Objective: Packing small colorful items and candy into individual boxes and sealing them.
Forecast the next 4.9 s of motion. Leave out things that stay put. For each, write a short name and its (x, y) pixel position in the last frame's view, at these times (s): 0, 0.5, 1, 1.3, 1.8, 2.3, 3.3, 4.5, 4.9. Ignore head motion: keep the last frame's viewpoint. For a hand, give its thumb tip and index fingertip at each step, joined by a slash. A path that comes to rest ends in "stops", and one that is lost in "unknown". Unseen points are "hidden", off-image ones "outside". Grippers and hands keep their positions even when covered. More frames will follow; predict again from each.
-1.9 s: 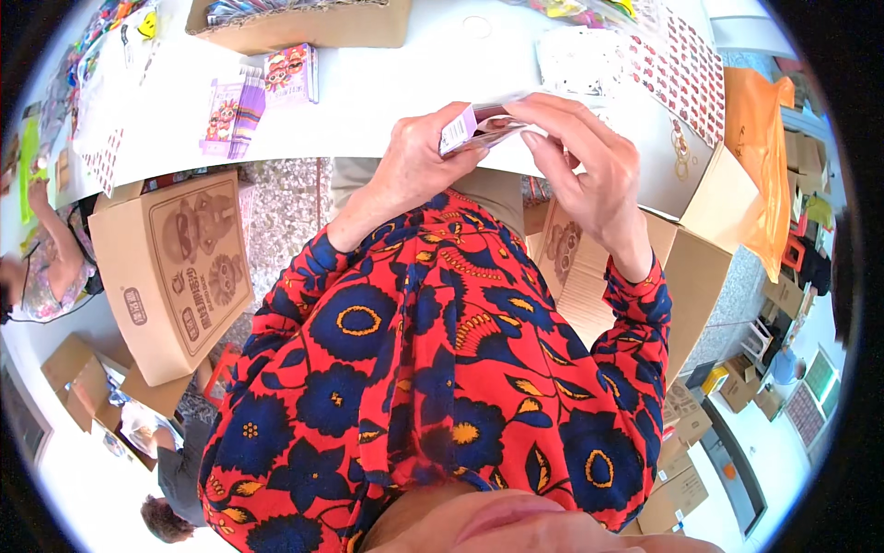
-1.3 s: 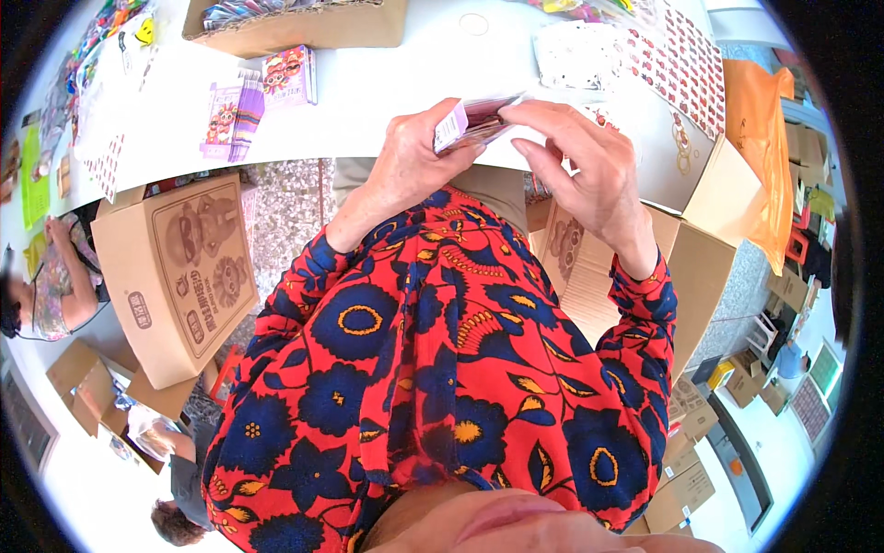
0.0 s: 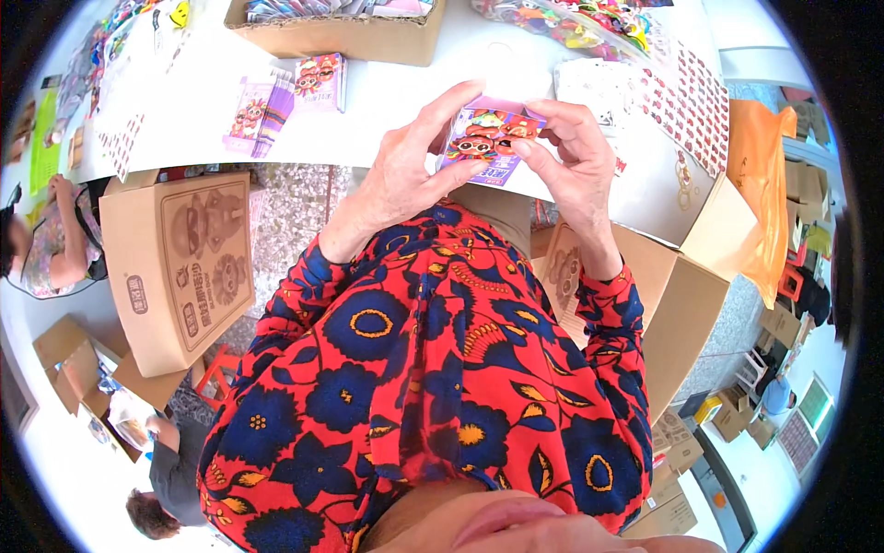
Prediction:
small purple cartoon box: (486, 142) (467, 188) (455, 221) (450, 230) (452, 226) (453, 229) (448, 233) (317, 66) (310, 81)
left hand: (478, 165)/(467, 83) (459, 194)/(452, 147) (435, 211)/(438, 184) (436, 215)/(446, 199) (442, 201)/(448, 195) (448, 201)/(451, 198) (433, 223)/(444, 206) (335, 76)/(285, 58) (280, 104)/(224, 83)
right hand: (515, 146)/(527, 104) (494, 176)/(504, 124) (473, 222)/(466, 191) (471, 224)/(462, 207) (476, 205)/(463, 196) (476, 206)/(468, 202) (477, 230)/(464, 208) (451, 171)/(440, 161) (456, 167)/(445, 161)

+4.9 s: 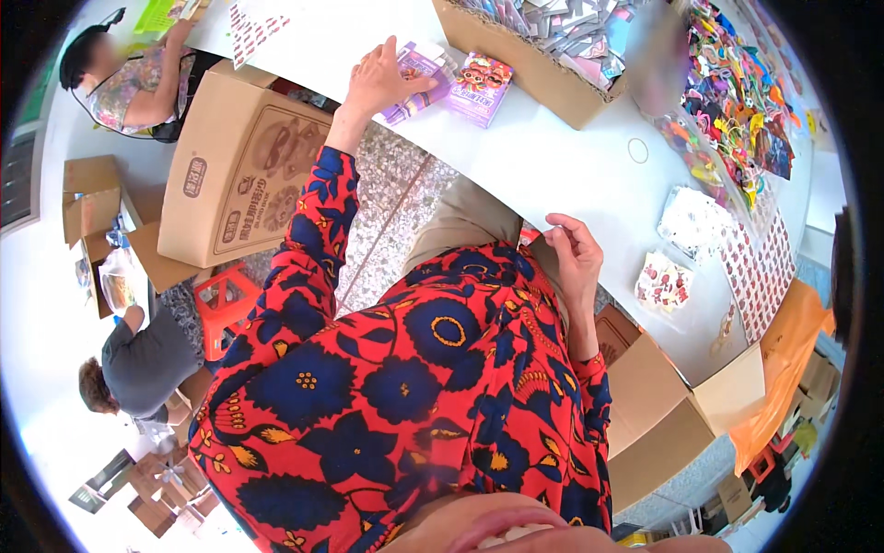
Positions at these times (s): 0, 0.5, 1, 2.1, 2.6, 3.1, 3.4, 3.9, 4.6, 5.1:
small purple cartoon box: (412, 75) (407, 68) (546, 131) (601, 180) (591, 188) (590, 193) (582, 190) (578, 184) (566, 213) (565, 228)
left hand: (430, 86)/(388, 36) (425, 76)/(381, 28) (561, 160)/(538, 89) (587, 203)/(591, 119) (572, 208)/(585, 122) (571, 210)/(586, 126) (570, 201)/(592, 130) (569, 196)/(583, 132) (571, 214)/(580, 164) (566, 204)/(579, 185)
right hand: (556, 230)/(549, 220) (551, 230)/(545, 219) (566, 174)/(586, 135) (611, 189)/(627, 140) (621, 187)/(608, 159) (609, 182)/(604, 162) (603, 182)/(595, 157) (609, 187)/(602, 169) (592, 210)/(607, 177) (592, 222)/(600, 191)

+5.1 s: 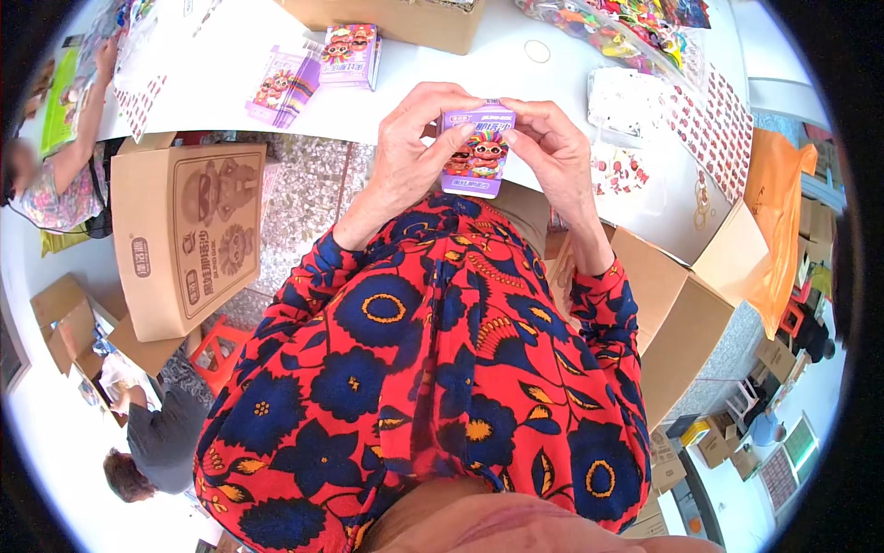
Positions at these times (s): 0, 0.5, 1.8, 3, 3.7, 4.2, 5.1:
small purple cartoon box: (477, 151) (476, 167) (499, 129) (442, 95) (422, 91) (419, 93) (465, 94)
flat silver card packet: hidden hidden hidden hidden outside outside (467, 61)
left hand: (470, 128)/(475, 103) (470, 137)/(479, 115) (506, 135)/(511, 116) (458, 113)/(456, 81) (438, 109)/(436, 84) (435, 113)/(433, 86) (470, 119)/(463, 81)
right hand: (507, 135)/(501, 101) (509, 154)/(504, 118) (509, 140)/(511, 107) outside outside outside (520, 42)/(501, 28)

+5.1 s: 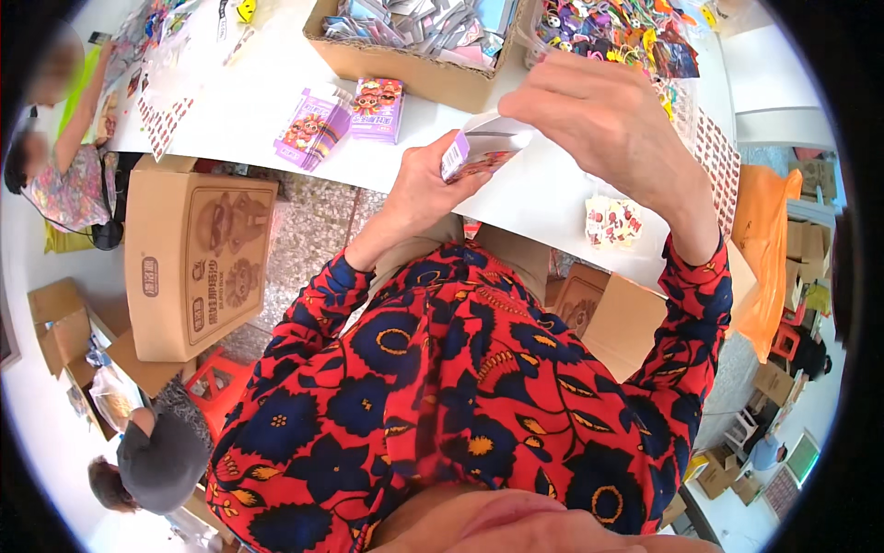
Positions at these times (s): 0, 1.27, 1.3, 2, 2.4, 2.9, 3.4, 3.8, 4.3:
small purple cartoon box: (481, 153) (479, 155) (481, 156) (488, 170) (482, 157) (486, 151) (490, 146) (509, 164) (509, 165)
flat silver card packet: (495, 131) (482, 134) (482, 136) (492, 153) (485, 141) (488, 138) (493, 131) (513, 150) (510, 149)
small black rubber trinket: hidden hidden hidden hidden hidden hidden hidden (561, 123) (539, 143)
left hand: (485, 177)/(480, 141) (495, 185)/(497, 150) (495, 184)/(496, 149) (499, 195)/(500, 165) (494, 179)/(498, 153) (498, 173)/(501, 150) (497, 167)/(495, 141) (518, 187)/(523, 154) (517, 189)/(522, 157)
right hand: (538, 116)/(524, 105) (528, 146)/(525, 129) (528, 148)/(525, 131) (625, 364)/(661, 341) (658, 300)/(677, 256) (611, 49)/(601, 35) (628, 3)/outside (558, 135)/(550, 118) (557, 143)/(548, 120)

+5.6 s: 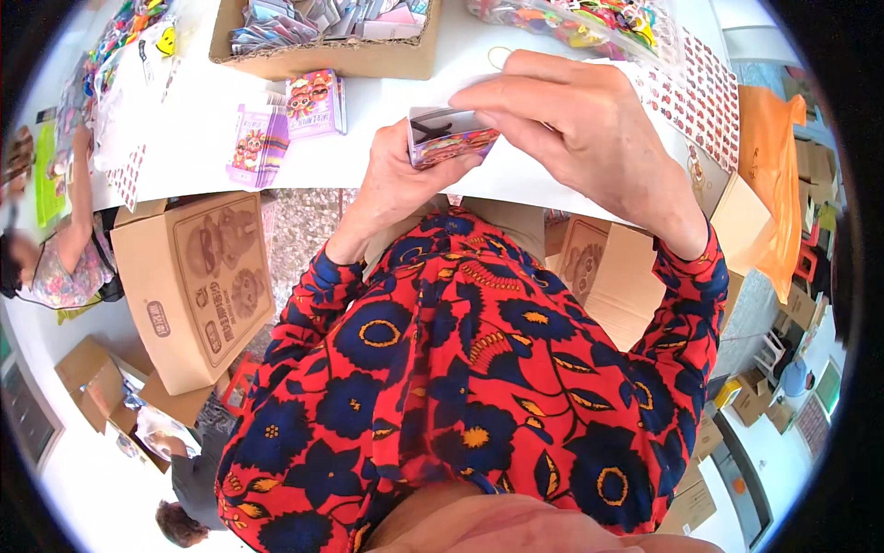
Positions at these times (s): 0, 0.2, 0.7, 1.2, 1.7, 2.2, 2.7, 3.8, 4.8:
small purple cartoon box: (453, 140) (455, 137) (439, 129) (448, 119) (468, 103) (482, 120) (478, 124) (474, 127) (451, 117)
flat silver card packet: (447, 120) (439, 115) (440, 110) (447, 103) (471, 87) (484, 98) (478, 101) (468, 102) (448, 95)
black rubber charm with loop strap: hidden hidden hidden hidden outside (542, 64) (523, 77) (509, 108) hidden
left hand: (472, 159)/(470, 131) (475, 156)/(476, 127) (459, 147)/(455, 119) (464, 142)/(460, 114) (484, 133)/(479, 99) (499, 145)/(496, 112) (497, 151)/(495, 119) (498, 153)/(497, 124) (470, 139)/(459, 109)
right hand: (493, 113)/(468, 95) (501, 144)/(463, 107) outside outside outside (601, 33)/(579, 16) (583, 48)/(562, 30) (517, 104)/(496, 76) (620, 47)/(618, 18)

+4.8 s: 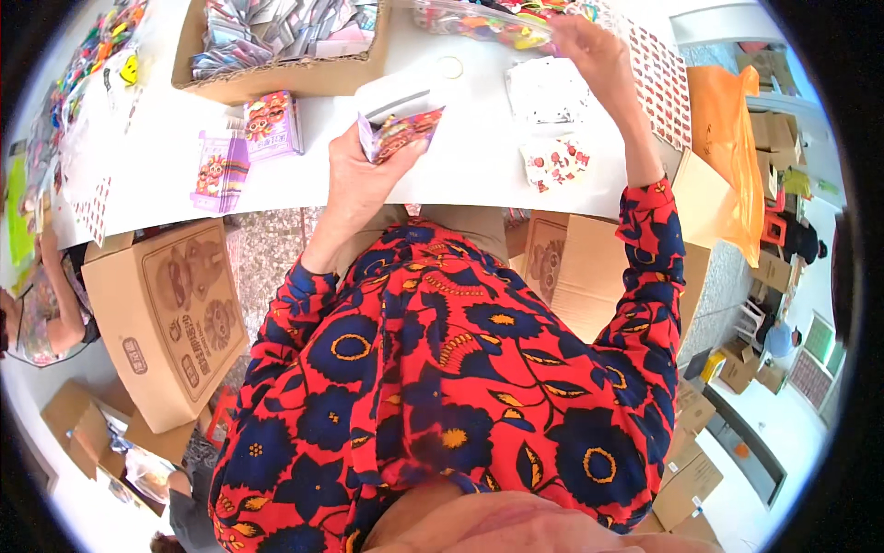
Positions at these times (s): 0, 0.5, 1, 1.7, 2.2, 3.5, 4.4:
small purple cartoon box: (402, 127) (416, 134) (430, 139) (450, 145) (454, 150) (464, 157) (463, 157)
flat silver card packet: (398, 106) (414, 112) (430, 117) (452, 125) (459, 128) (470, 137) (468, 130)
tiny white packet: hidden hidden (557, 103) (589, 81) (593, 82) (571, 100) (530, 119)
left hand: (422, 146)/(409, 119) (438, 154)/(426, 123) unknown
right hand: (563, 44)/(560, 16) (546, 103)/(556, 90) (545, 107)/(550, 98) (589, 87)/(587, 82) (592, 90)/(586, 85) (566, 106)/(572, 96) (553, 123)/(547, 112)

